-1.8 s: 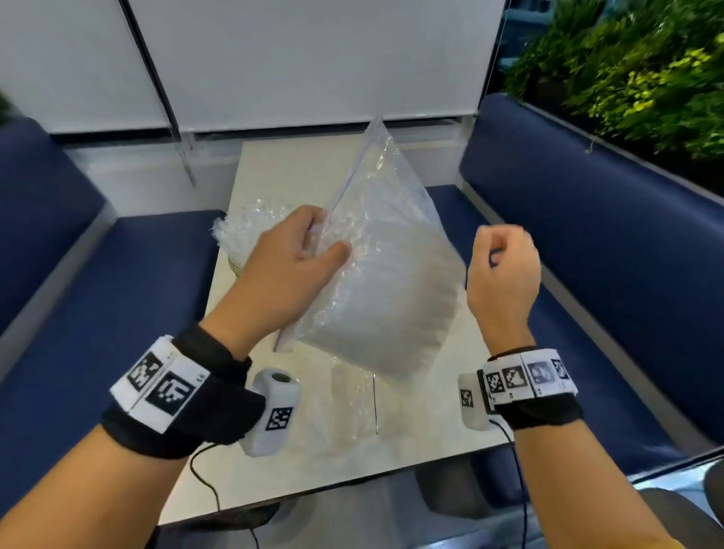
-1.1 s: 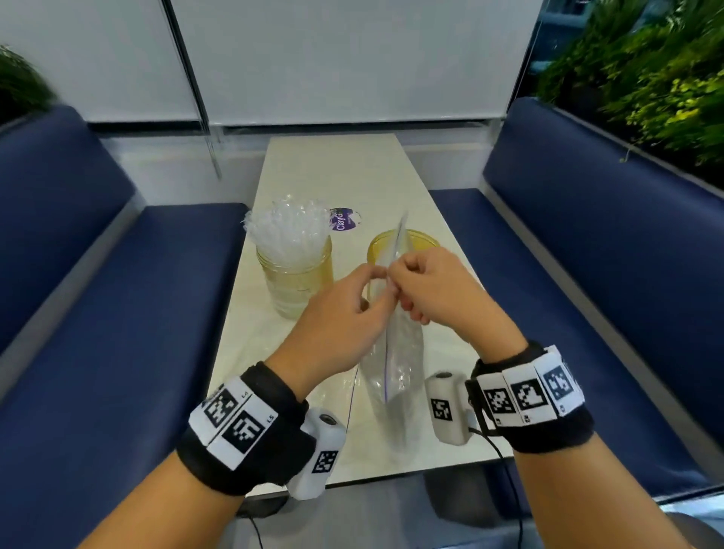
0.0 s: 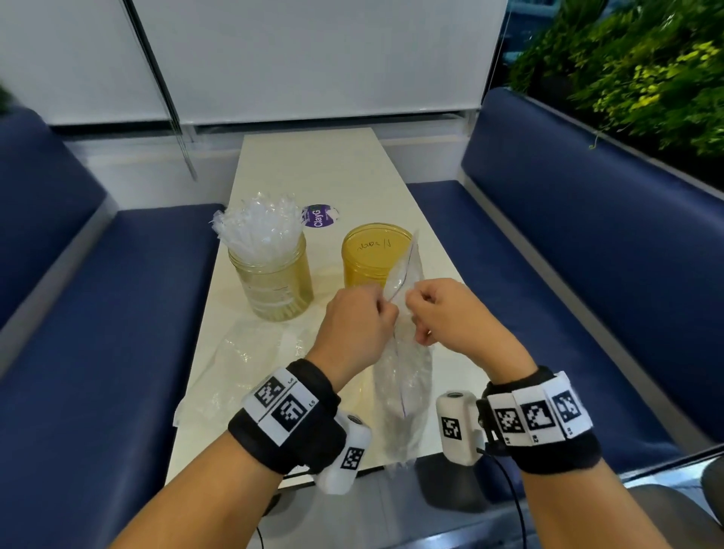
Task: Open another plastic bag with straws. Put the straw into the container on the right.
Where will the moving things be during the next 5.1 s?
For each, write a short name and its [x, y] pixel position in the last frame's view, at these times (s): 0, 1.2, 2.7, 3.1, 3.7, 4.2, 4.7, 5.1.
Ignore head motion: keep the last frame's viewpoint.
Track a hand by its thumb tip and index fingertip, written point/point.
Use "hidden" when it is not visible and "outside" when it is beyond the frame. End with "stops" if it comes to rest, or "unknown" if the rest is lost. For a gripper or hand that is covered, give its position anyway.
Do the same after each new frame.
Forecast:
clear plastic zip bag: [403, 357] [318, 264] [335, 308] [343, 315] [342, 316] [356, 308] [357, 310] [353, 319]
bunch of wrapped clear straws: hidden hidden hidden [329, 271] [319, 218] [391, 157] [369, 249] [369, 249]
left hand: [388, 302]/[380, 322] [264, 223]/[273, 208] [326, 290]/[317, 242] [360, 297]/[332, 258] [342, 268]/[329, 252] [331, 284]/[330, 253] [333, 285]/[338, 248] [345, 288]/[344, 253]
right hand: [411, 294]/[420, 316] [413, 221]/[411, 226] [356, 288]/[361, 278] [352, 267]/[357, 258] [299, 198]/[297, 218] [383, 120]/[377, 137] [373, 201]/[396, 178] [329, 316]/[349, 298]

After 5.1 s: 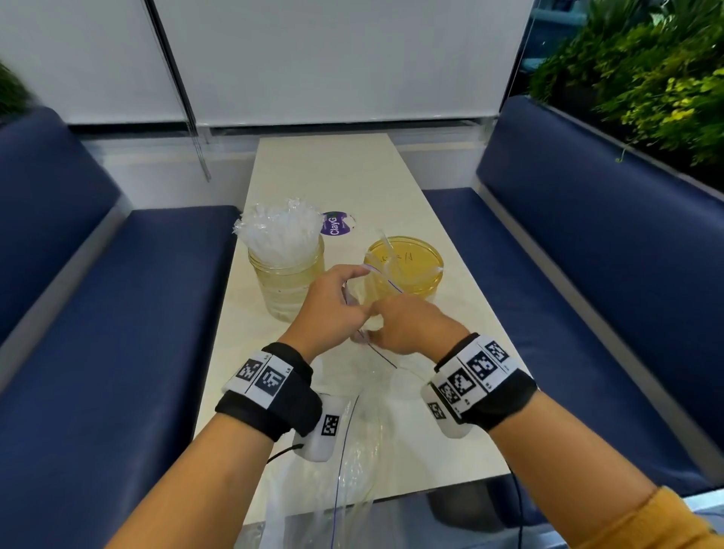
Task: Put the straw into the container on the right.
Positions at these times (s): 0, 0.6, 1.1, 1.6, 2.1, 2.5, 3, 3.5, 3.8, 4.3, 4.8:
clear plastic zip bag: [379, 340] [383, 351] [383, 355] [375, 352] [381, 345] [377, 340] [382, 339] [369, 341] [366, 348] [381, 350] [370, 354]
bunch of wrapped clear straws: hidden [364, 299] [371, 266] [366, 253] [441, 120] [407, 249] [397, 266] [397, 266] [397, 266] hidden hidden
bunch of wrapped clear straws: hidden hidden hidden hidden hidden hidden hidden hidden hidden [364, 298] [350, 251]
left hand: [371, 307]/[370, 269] [385, 320]/[367, 272] [375, 279]/[371, 273] [375, 298]/[362, 267] [363, 312]/[358, 279] [357, 308]/[358, 275] [358, 306]/[363, 269] [351, 311]/[359, 266] [351, 316]/[361, 273] [388, 326]/[371, 275] [358, 276]/[363, 261]
right hand: [354, 335]/[373, 315] [369, 322]/[368, 304] [346, 271]/[364, 235] [348, 242]/[344, 253] [428, 87]/[421, 101] [393, 227]/[396, 240] [389, 232]/[395, 225] [357, 327]/[378, 323] [363, 338]/[378, 315] [369, 296]/[377, 271] [309, 274]/[342, 238]

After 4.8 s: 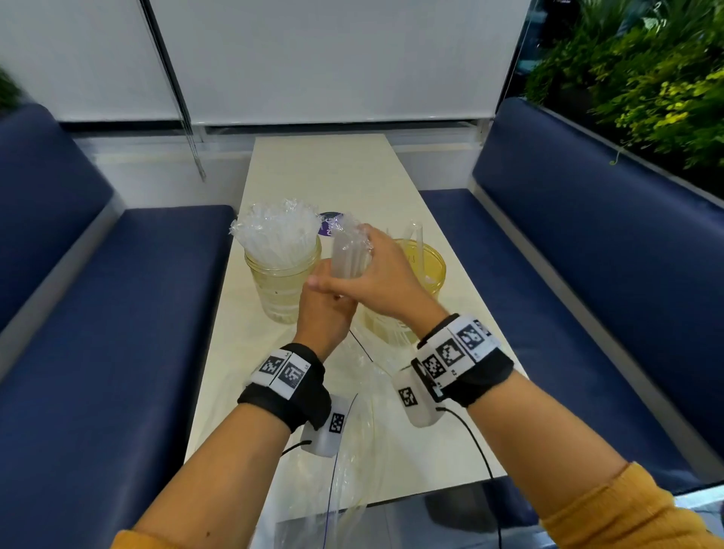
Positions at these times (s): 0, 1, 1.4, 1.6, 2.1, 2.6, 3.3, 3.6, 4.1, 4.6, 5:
clear plastic zip bag: [368, 357] [376, 341] [374, 335] [374, 335] [368, 335] [369, 346] [376, 348] [371, 350] [361, 353] [374, 339] [377, 335]
bunch of wrapped clear straws: [350, 255] [426, 179] [404, 242] [400, 251] [400, 251] [400, 251] hidden hidden hidden hidden hidden
bunch of wrapped clear straws: hidden hidden hidden hidden hidden hidden [365, 293] [350, 262] [356, 246] [461, 155] [418, 224]
left hand: [356, 278]/[361, 263] [358, 301]/[350, 263] [354, 294]/[350, 260] [355, 293]/[352, 259] [350, 301]/[355, 260] [354, 308]/[368, 270] [396, 314]/[371, 277] [367, 276]/[365, 271] [380, 303]/[354, 269] [375, 300]/[351, 265] [369, 291]/[352, 263]
right hand: [307, 277]/[340, 240] [409, 142]/[415, 146] [383, 225]/[407, 209] [391, 212]/[403, 186] [369, 276]/[376, 294] [361, 354]/[384, 326] [370, 298]/[375, 274] [330, 285]/[350, 240] [335, 247]/[336, 251] [454, 111]/[452, 113] [400, 212]/[407, 205]

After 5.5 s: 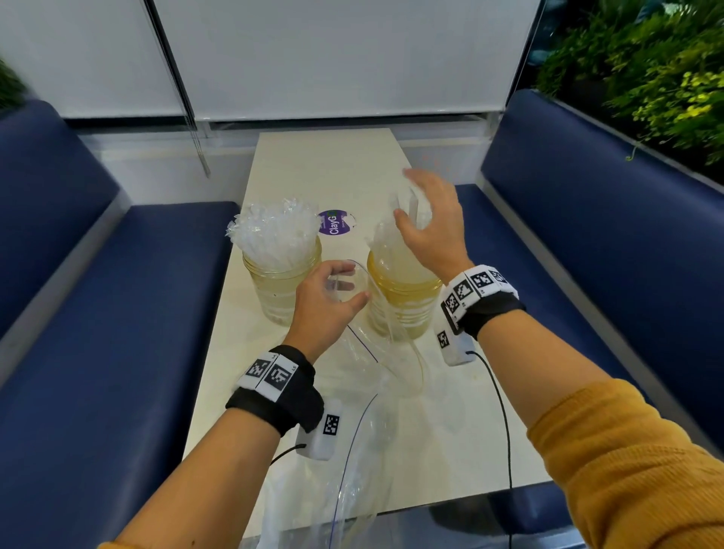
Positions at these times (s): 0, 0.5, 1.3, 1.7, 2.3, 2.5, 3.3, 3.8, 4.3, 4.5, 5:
clear plastic zip bag: [379, 340] [379, 339] [366, 355] [376, 368] [373, 362] [367, 363] [361, 354] [372, 340] stops
bunch of wrapped clear straws: hidden hidden hidden [361, 319] [349, 278] [340, 265] [362, 200] [445, 162] [413, 213] [403, 246] [403, 246]
left hand: [369, 292]/[354, 265] [369, 291]/[356, 264] [346, 314]/[367, 280] [385, 341]/[373, 287] [370, 278]/[360, 270] [357, 279]/[354, 285] [377, 292]/[353, 272] [366, 291]/[351, 267] [359, 285]/[347, 263] stops
right hand: [397, 211]/[407, 176] [395, 233]/[387, 219] [365, 361]/[373, 329] [375, 330]/[380, 312] [327, 280]/[351, 249] [310, 296]/[333, 267] [363, 165]/[365, 157] [438, 141]/[445, 125] [396, 202]/[437, 158] [407, 186]/[418, 139] [389, 181]/[389, 169]

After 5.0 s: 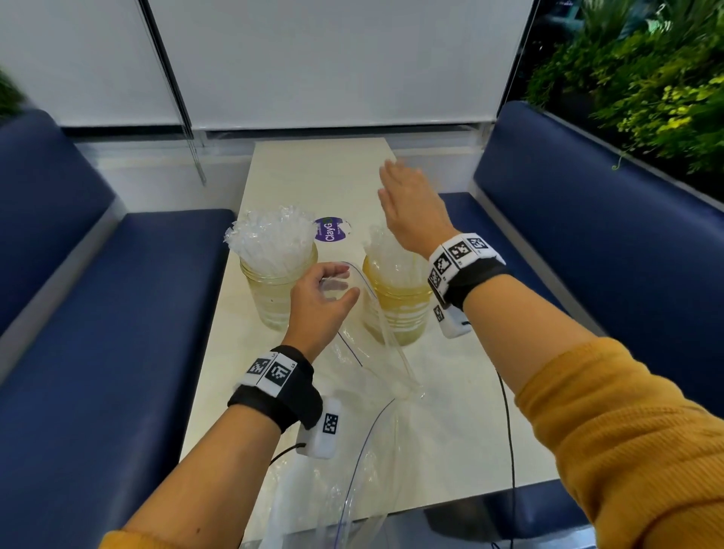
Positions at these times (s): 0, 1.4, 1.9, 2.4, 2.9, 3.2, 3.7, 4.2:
clear plastic zip bag: [368, 345] [360, 358] [373, 376] [378, 370] [373, 372] [365, 374] [362, 367] [367, 357]
bunch of wrapped clear straws: hidden hidden [371, 319] [367, 320] [348, 299] [352, 279] [378, 209] [429, 189]
left hand: [356, 287]/[346, 267] [346, 322]/[365, 281] [390, 356]/[379, 293] [371, 325]/[369, 310] [364, 300]/[362, 292] [358, 284]/[362, 291] [374, 298]/[357, 290] [365, 300]/[356, 287]
right hand: [383, 189]/[384, 177] [356, 366]/[376, 343] [389, 326]/[386, 315] [348, 309]/[379, 309] [323, 266]/[316, 271] [317, 289]/[330, 274] [364, 154]/[359, 182] [417, 144]/[419, 142]

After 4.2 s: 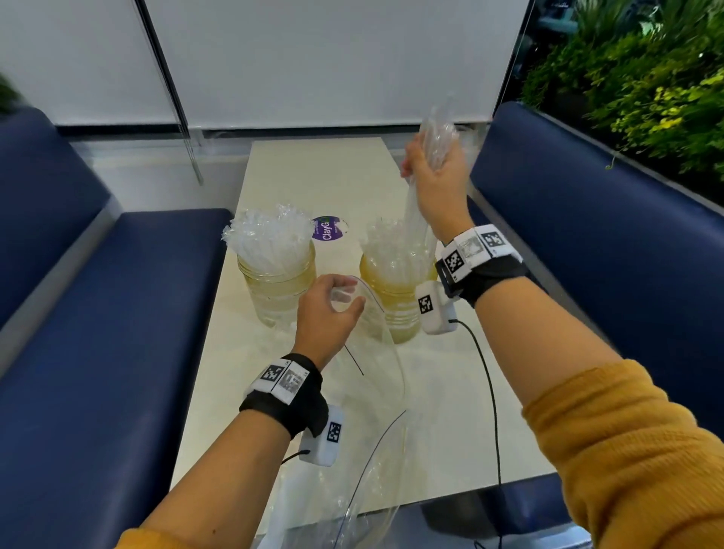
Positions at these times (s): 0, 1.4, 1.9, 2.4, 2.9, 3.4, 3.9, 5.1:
clear plastic zip bag: [364, 353] [369, 349] [360, 357] [359, 369] [361, 364] [349, 363] [345, 382] [345, 382]
bunch of wrapped clear straws: [425, 187] [390, 253] [399, 258] hidden hidden hidden hidden hidden
bunch of wrapped clear straws: hidden hidden hidden [367, 335] [413, 295] [390, 207] [412, 128] [406, 159]
left hand: [362, 297]/[353, 284] [345, 305]/[357, 275] [343, 328]/[372, 288] [347, 341]/[373, 299] [342, 274]/[361, 284] [383, 246]/[377, 300] [421, 186]/[389, 187] [428, 143]/[419, 142]
right hand: [413, 142]/[415, 140] [387, 219]/[386, 228] [346, 374]/[369, 341] [385, 361]/[383, 353] [469, 325]/[447, 310] [387, 273]/[387, 242] [391, 197]/[402, 178] [395, 225]/[408, 192]

